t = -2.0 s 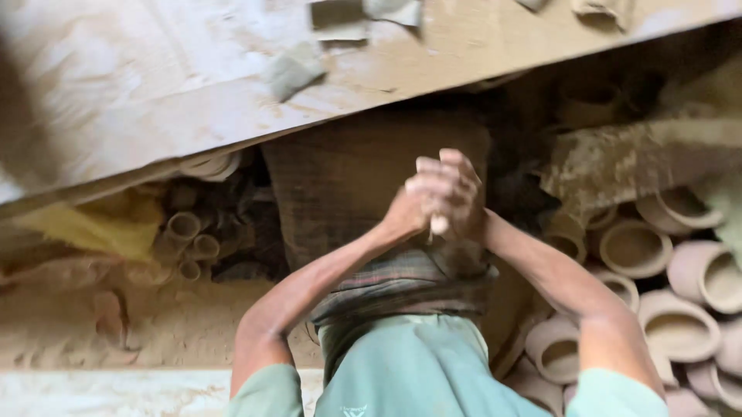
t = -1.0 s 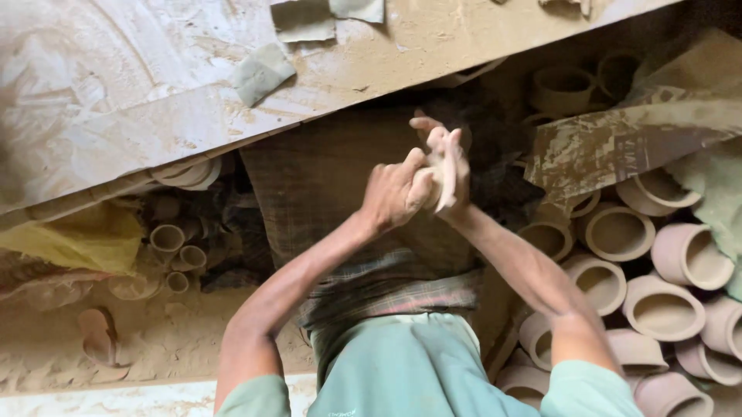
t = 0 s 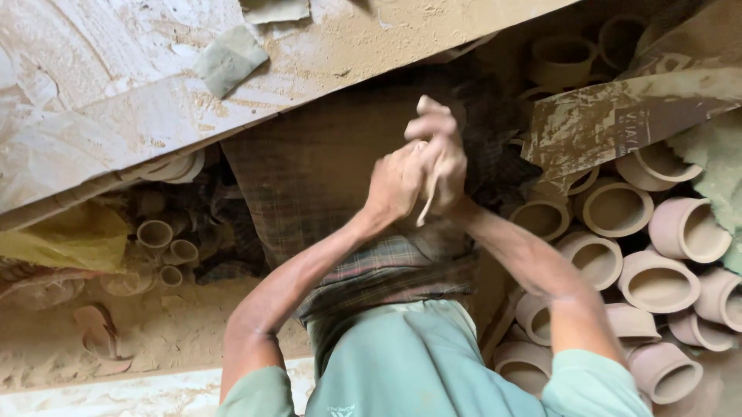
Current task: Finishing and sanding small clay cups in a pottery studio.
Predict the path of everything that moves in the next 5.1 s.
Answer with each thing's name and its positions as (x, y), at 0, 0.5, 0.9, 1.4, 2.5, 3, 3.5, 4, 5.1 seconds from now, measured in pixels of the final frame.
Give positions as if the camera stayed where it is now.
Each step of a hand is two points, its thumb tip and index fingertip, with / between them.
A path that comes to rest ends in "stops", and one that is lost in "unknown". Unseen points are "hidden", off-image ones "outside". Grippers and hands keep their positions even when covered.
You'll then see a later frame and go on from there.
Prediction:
small ribbed clay cup: (425, 172) (419, 173) (414, 174) (388, 145) hidden (428, 177) (423, 171) (390, 156) (427, 159)
dusty pinkish sandpaper piece: (431, 185) (424, 187) (443, 162) (453, 165) (440, 190) (445, 170) (441, 160) (428, 163) (468, 164)
left hand: (429, 163)/(430, 155) (423, 164)/(428, 162) (416, 176)/(413, 154) (372, 114)/(389, 147) (429, 164)/(430, 169) (433, 183)/(428, 158) (425, 169)/(417, 160) (401, 157)/(389, 136) (422, 156)/(434, 142)
right hand: (447, 153)/(416, 140) (436, 157)/(415, 147) (455, 120)/(435, 139) (467, 114)/(448, 137) (435, 173)/(418, 169) (454, 128)/(424, 149) (443, 137)/(421, 142) (456, 131)/(444, 153) (520, 133)/(476, 124)

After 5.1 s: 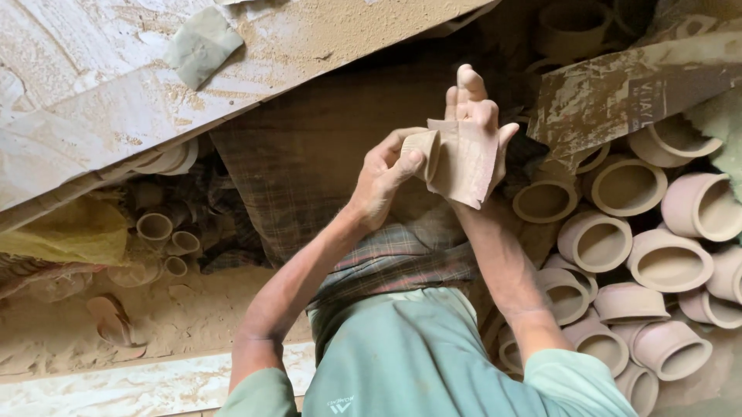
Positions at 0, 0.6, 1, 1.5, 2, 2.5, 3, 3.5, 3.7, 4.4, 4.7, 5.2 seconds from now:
small ribbed clay cup: (421, 155) (437, 149) (427, 152) (426, 153) (429, 151) (427, 155) (446, 158) (446, 164) (441, 160) (436, 168) (435, 159) (437, 161)
dusty pinkish sandpaper piece: (464, 160) (462, 148) (449, 157) (447, 161) (442, 146) (447, 155) (463, 160) (463, 162) (458, 151) (453, 167) (455, 146) (459, 156)
left hand: (413, 153)/(428, 135) (446, 173)/(431, 124) (434, 168)/(420, 129) (433, 176)/(418, 127) (432, 179)/(423, 129) (431, 183)/(427, 131) (427, 168)/(426, 145) (436, 189)/(431, 140) (416, 186)/(439, 150) (435, 189)/(429, 143) (417, 185)/(436, 148) (428, 187)/(427, 137)
right hand: (519, 125)/(472, 117) (479, 138)/(445, 106) (463, 152)/(437, 104) (454, 145)/(435, 103) (459, 138)/(435, 102) (461, 142)/(436, 105) (470, 171)/(460, 120) (476, 176)/(452, 125) (474, 159)/(441, 126) (463, 183)/(449, 128) (469, 152)/(439, 117) (472, 170)/(443, 120)

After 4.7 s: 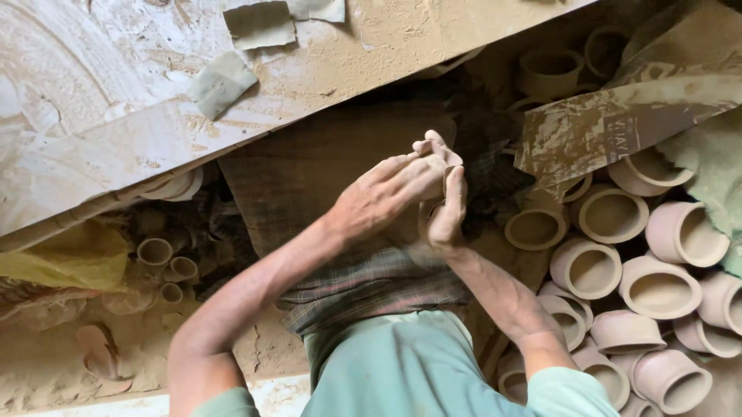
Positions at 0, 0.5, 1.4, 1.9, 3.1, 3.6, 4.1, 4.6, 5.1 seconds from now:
dusty pinkish sandpaper piece: (450, 164) (454, 173) (446, 159) (444, 166) (455, 173) (454, 174) (459, 178) (453, 165) (450, 181)
left hand: (415, 201)/(433, 166) (426, 202)/(424, 156) (414, 192)/(428, 159) (417, 200)/(424, 158) (430, 200)/(429, 156) (433, 188)/(434, 165) (433, 202)/(435, 153) (418, 193)/(440, 164) (431, 192)/(430, 160)
right hand: (463, 170)/(435, 139) (466, 185)/(439, 141) (460, 162)/(433, 131) (463, 174)/(434, 136) (463, 184)/(440, 136) (463, 193)/(447, 138) (476, 176)/(456, 130) (470, 164)/(434, 137) (456, 197)/(443, 141)

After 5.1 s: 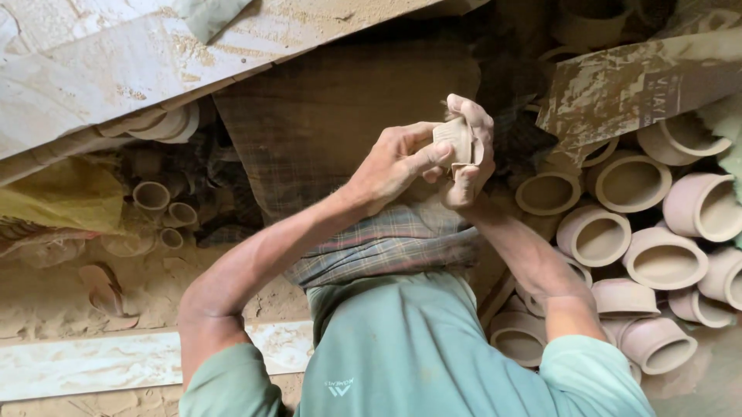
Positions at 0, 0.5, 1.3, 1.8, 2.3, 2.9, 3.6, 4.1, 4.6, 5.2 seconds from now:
small ribbed clay cup: (453, 141) (457, 139) (460, 139) (457, 138) (445, 117) (423, 110) (431, 109) stops
dusty pinkish sandpaper piece: (474, 148) (475, 141) (479, 143) (478, 142) (471, 112) (464, 111) (464, 130) (458, 130) (470, 122) (456, 103)
left hand: (452, 159)/(453, 123) (439, 172)/(450, 123) (451, 156)/(456, 128) (452, 166)/(451, 115) (422, 149)/(454, 129) (426, 136)/(423, 87) (408, 113)/(426, 123) (412, 107)/(429, 121) (437, 135)/(444, 113) (434, 130)/(439, 115)
right hand: (480, 166)/(471, 101) (496, 141)/(472, 90) (496, 156)/(474, 98) (501, 148)/(479, 91) (496, 99)/(451, 69) (473, 121)/(466, 90) (486, 137)/(463, 104) (462, 160)/(464, 116) (482, 138)/(471, 106) (457, 139)/(460, 79)

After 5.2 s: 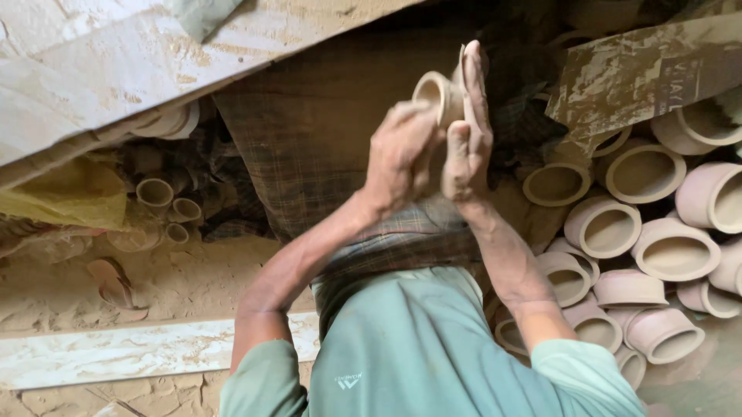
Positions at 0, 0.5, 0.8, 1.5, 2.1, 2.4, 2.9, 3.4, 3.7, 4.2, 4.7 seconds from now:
small ribbed clay cup: (438, 98) (447, 102) (448, 95) (425, 72) (424, 96) (434, 98) (458, 107) (449, 78) (466, 95) (448, 97) (445, 97)
dusty pinkish sandpaper piece: (463, 93) (469, 85) (467, 78) (446, 84) (475, 97) (463, 106) (483, 87) (485, 74) (494, 71) (480, 75) (463, 124)
left hand: (439, 122)/(445, 105) (445, 120)/(445, 106) (444, 118)/(446, 108) (432, 102)/(435, 91) (423, 116)/(434, 96) (423, 110)/(440, 98) (454, 123)/(448, 119) (455, 121)/(455, 117) (462, 124)/(464, 122) (432, 99)/(449, 99) (431, 102)/(450, 95)
right hand: (463, 132)/(468, 67) (469, 124)/(468, 61) (481, 99)/(473, 58) (455, 129)/(456, 67) (508, 99)/(485, 68) (461, 141)/(480, 88) (480, 127)/(493, 48) (506, 111)/(476, 80) (519, 108)/(490, 80) (500, 105)/(477, 86) (459, 146)/(478, 85)

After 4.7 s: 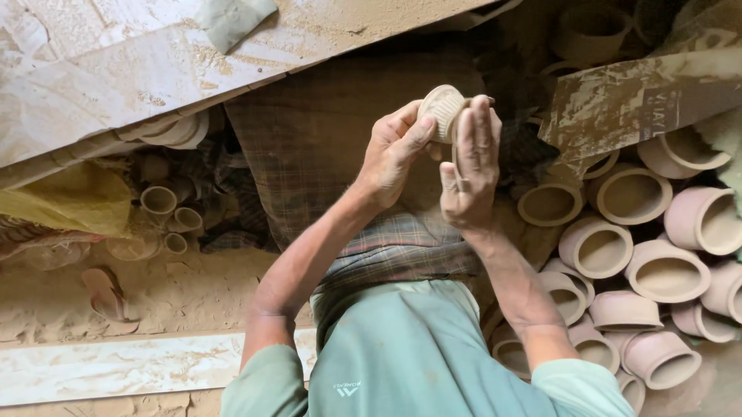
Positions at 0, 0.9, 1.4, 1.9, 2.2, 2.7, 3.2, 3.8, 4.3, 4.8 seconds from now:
small ribbed clay cup: (443, 114) (443, 118) (425, 105) (414, 104) (422, 118) (431, 113) (429, 103) (426, 116) (426, 115) (425, 95)
dusty pinkish sandpaper piece: (460, 139) (462, 102) (453, 109) (442, 123) (450, 101) (452, 114) (454, 119) (462, 115) (447, 123) (442, 131)
left hand: (430, 118)/(448, 112) (444, 138)/(442, 130) (431, 137)/(434, 135) (425, 148)/(430, 138) (418, 145)/(419, 145) (425, 138)/(431, 124) (441, 138)/(446, 128) (420, 128)/(431, 119) (419, 121)/(432, 110) (422, 114)/(426, 102)
right hand: (457, 159)/(474, 104) (477, 136)/(474, 70) (480, 118)/(444, 98) (479, 117)/(442, 87) (480, 111)/(453, 92) (450, 144)/(456, 85) (481, 136)/(469, 82) (482, 127)/(468, 97) (438, 157)/(454, 95) (445, 154)/(453, 92)

